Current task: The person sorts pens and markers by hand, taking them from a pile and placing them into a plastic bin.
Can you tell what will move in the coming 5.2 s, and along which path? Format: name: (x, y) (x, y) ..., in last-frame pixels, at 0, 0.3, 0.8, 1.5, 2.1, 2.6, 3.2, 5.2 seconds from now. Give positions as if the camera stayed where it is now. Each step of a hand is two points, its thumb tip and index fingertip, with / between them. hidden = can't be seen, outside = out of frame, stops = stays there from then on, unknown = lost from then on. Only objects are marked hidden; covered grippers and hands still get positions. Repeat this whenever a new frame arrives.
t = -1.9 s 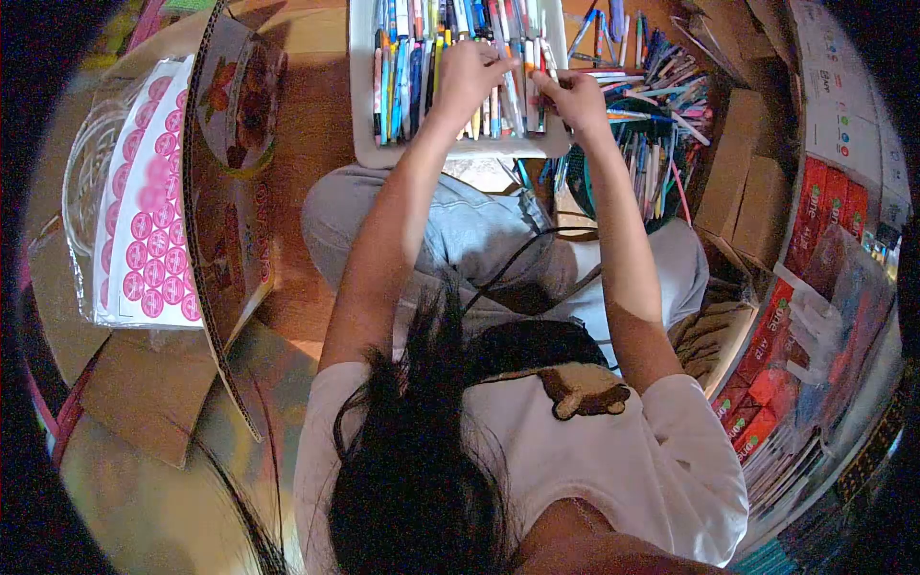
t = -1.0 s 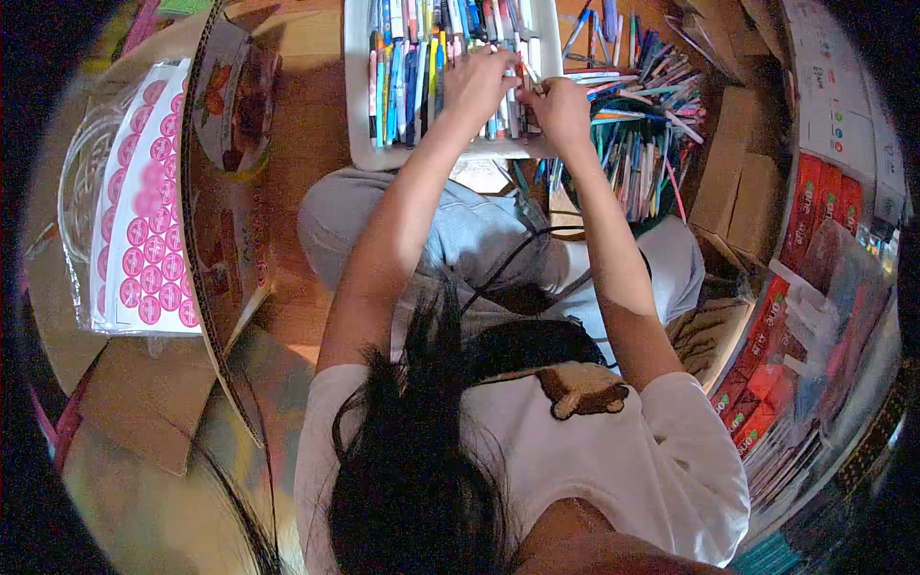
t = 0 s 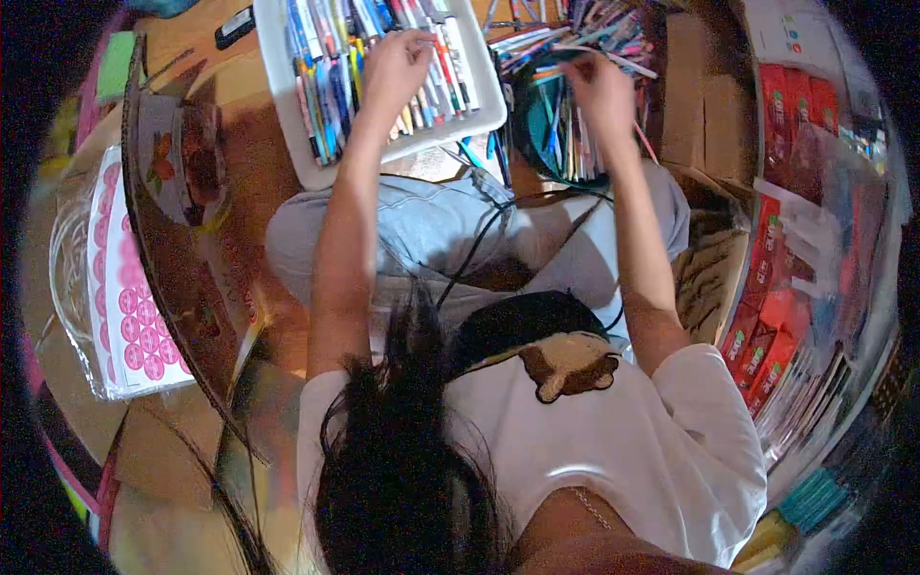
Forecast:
bunch of pink and white pens: hidden (602, 116) (595, 116) (496, 123) (515, 158) (535, 150) (505, 141) hidden
teal pen: hidden hidden hidden (490, 76) (389, 58) (403, 86) hidden hidden
left hand: (431, 47)/(427, 39) (423, 45)/(426, 37) (426, 43)/(427, 38) (476, 48)/(469, 43) (371, 31)/(377, 42) (425, 72)/(403, 58) (502, 135)/(499, 137) (318, 10)/(322, 11)
right hand: (566, 65)/(577, 65) (582, 137)/(602, 138) (580, 134)/(584, 138) (488, 110)/(477, 114) (508, 157)/(497, 156) (535, 154)/(519, 151) (508, 150)/(492, 149) outside

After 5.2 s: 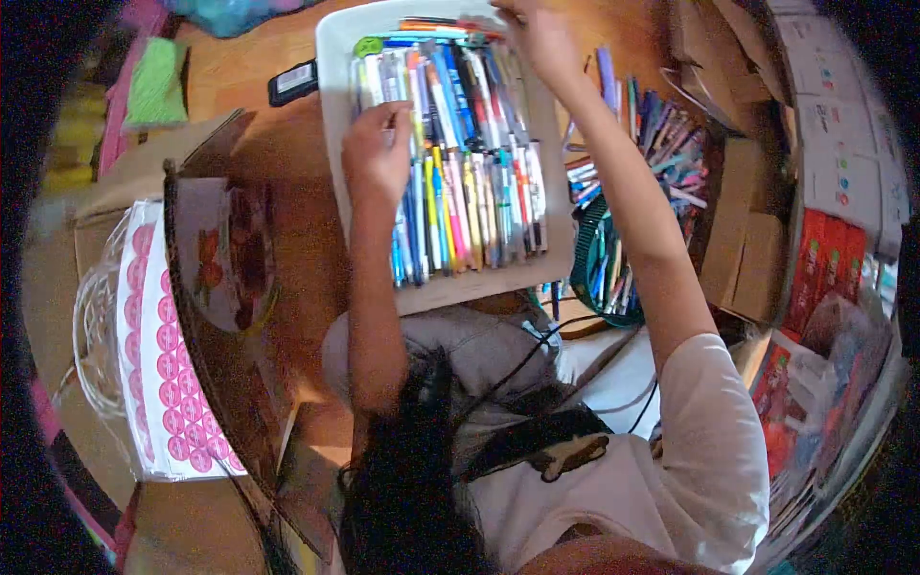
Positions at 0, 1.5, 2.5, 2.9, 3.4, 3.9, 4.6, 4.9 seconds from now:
lavender pens: (607, 78) (492, 81) (474, 93) stops
bunch of blue-capped pens: (586, 114) (586, 114) (586, 114) (577, 98) (588, 86) (474, 89) (415, 80) (419, 76)
left hand: (402, 113)/(405, 111) (476, 138)/(472, 117) (479, 136)/(484, 103) (476, 136)/(480, 106) (490, 123)/(488, 111) (406, 121)/(391, 129) (395, 127)/(381, 125) (418, 125)/(408, 109)
right hand: (502, 13)/(499, 8) (479, 104)/(509, 104) (598, 109)/(613, 108) (565, 108)/(595, 109) (575, 73)/(570, 82) (453, 72)/(453, 81) (398, 95)/(433, 94) (422, 69)/(451, 80)

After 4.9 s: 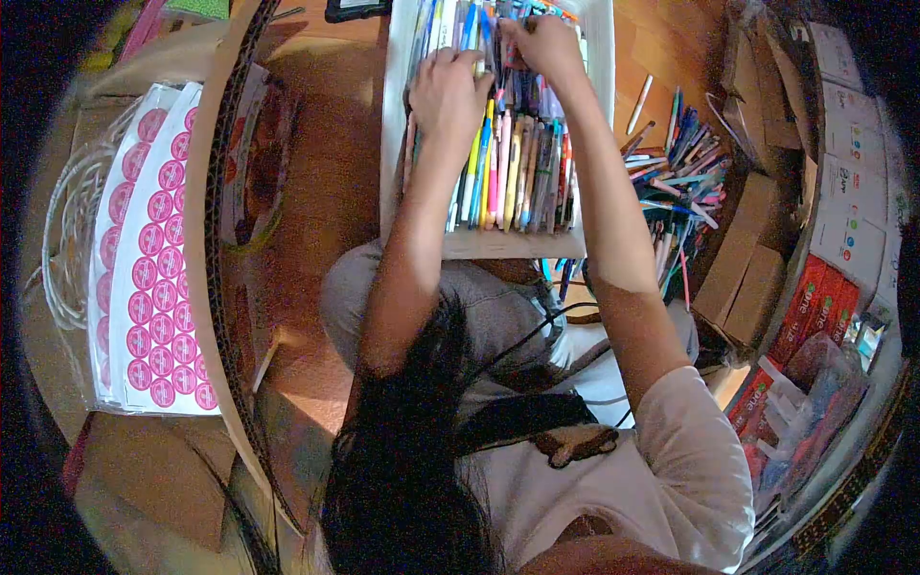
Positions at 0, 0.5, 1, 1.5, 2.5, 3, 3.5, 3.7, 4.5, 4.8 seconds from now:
bunch of blue and teal pens: hidden hidden hidden hidden (695, 159) (743, 170) (695, 316) (644, 338) (628, 313) (637, 299)
mint green pen: hidden hidden hidden hidden hidden (752, 170) (719, 288) (669, 319) (635, 295) (604, 214)
translucent light blue pen: hidden hidden hidden hidden hidden hidden (630, 377) (601, 391) (584, 362) (590, 348)
left hand: (485, 73)/(478, 54) (464, 69)/(458, 56) (472, 67)/(466, 57) (497, 63)/(484, 61) (697, 165)/(694, 157) (737, 186)/(726, 165) (687, 335)/(680, 317) (662, 344)/(653, 342) (646, 314)/(618, 306) (598, 248)/(589, 234)
right hand: (500, 22)/(523, 41) (489, 23)/(519, 12) (494, 29)/(509, 20) (703, 238)/(705, 234) (708, 273)/(704, 267) (702, 269)/(698, 265) (711, 328)/(683, 308) (660, 315)/(630, 317) (641, 286)/(622, 282) (650, 280)/(635, 283)

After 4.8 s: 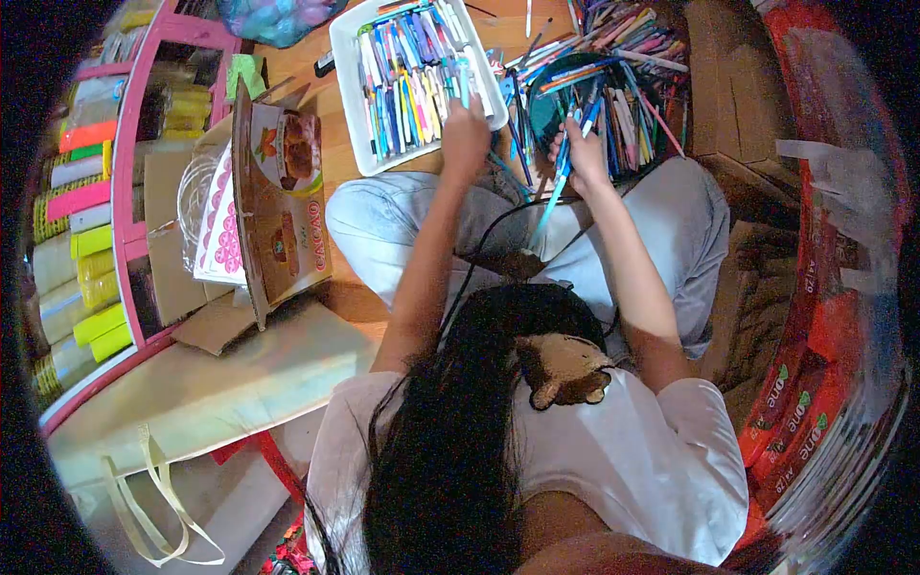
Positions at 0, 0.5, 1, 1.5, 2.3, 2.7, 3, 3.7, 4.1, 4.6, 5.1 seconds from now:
bunch of blue and teal pens: (572, 144) (570, 136) (569, 139) (567, 144) (579, 127) (551, 131) (544, 132) (548, 132) (539, 130) (549, 123) (578, 121)
translucent light blue pen: (549, 210) (546, 209) (544, 212) (540, 213) (466, 96) hidden hidden hidden hidden hidden hidden
slim blue and white pen: hidden hidden hidden hidden hidden (532, 118) (508, 123) (432, 105) hidden hidden hidden
left hand: (479, 108)/(472, 104) (475, 98)/(460, 99) (464, 90)/(453, 92) (557, 205)/(540, 199) (476, 89)/(459, 85) (532, 106)/(530, 114) (507, 111)/(504, 105) (439, 92)/(431, 91) (520, 116)/(522, 122) (425, 89)/(418, 94) (439, 84)/(429, 87)
right hand: (568, 118)/(560, 129) (561, 114)/(554, 126) (561, 115)/(556, 126) (564, 114)/(555, 124) (577, 103)/(567, 112) (543, 113)/(537, 122) (533, 121)/(527, 133) (537, 122)/(530, 131) (525, 127)/(514, 131) (535, 120)/(522, 132) (563, 106)/(546, 115)

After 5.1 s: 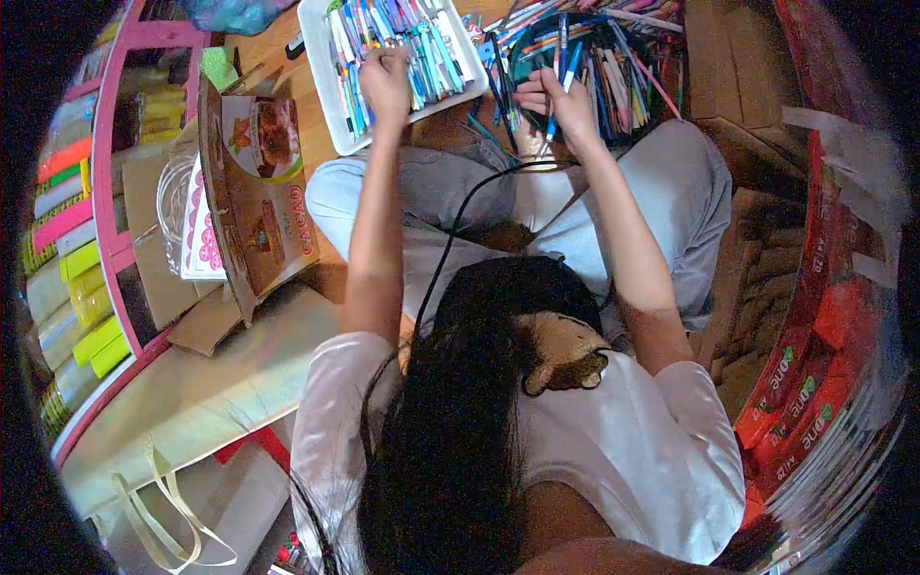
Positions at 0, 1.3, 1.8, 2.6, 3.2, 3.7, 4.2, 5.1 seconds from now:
bunch of blue and teal pens: (563, 83) (560, 82) (527, 101) (530, 94) (529, 104) (536, 104) (518, 110) (374, 90)
white pen with dark tip: (562, 50) (561, 48) (494, 102) (384, 80) hidden hidden hidden hidden
dark blue pen: hidden hidden hidden (505, 59) (450, 76) (381, 88) hidden hidden
left hand: (411, 54)/(401, 58) (471, 77)/(468, 74) (473, 71)/(478, 71) (391, 65)/(380, 67) (444, 72)/(444, 73) (386, 80)/(375, 83) (510, 99)/(504, 103) (374, 71)/(364, 79)
right hand: (546, 68)/(528, 78) (547, 65)/(530, 74) (508, 90)/(494, 99) (519, 78)/(511, 96) (512, 85)/(496, 104) (521, 77)/(502, 98) (522, 80)/(502, 105) (508, 103)/(504, 100)

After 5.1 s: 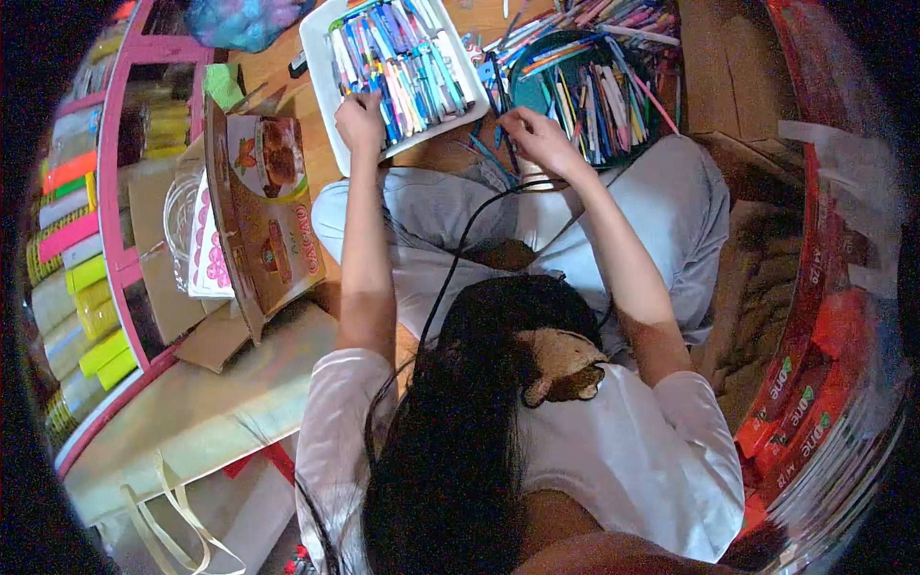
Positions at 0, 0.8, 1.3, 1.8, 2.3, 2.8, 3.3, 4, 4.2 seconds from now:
bunch of pastel pens: (592, 103) (603, 95) (531, 107) (521, 92) (510, 99) (494, 105) (508, 96) (492, 107) (500, 102)
white and pink pen: hidden hidden (525, 141) (366, 120) stops
turquoise pen with topper: hidden hidden hidden hidden (492, 87) (479, 103) (497, 91) (479, 109) (462, 114)
left hand: (377, 93)/(367, 101) (515, 98)/(511, 101) (515, 108)/(516, 113) (364, 95)/(356, 101) (401, 87)/(400, 86) (478, 105)/(472, 114) (354, 104)/(347, 107) (490, 114)/(484, 122) (458, 100)/(457, 113)
right hand: (509, 125)/(505, 122) (590, 110)/(605, 111) (524, 126)/(522, 120) (518, 117)/(522, 127) (507, 124)/(498, 127) (497, 130)/(494, 125) (506, 121)/(506, 127) (496, 131)/(495, 133) (498, 129)/(496, 129)

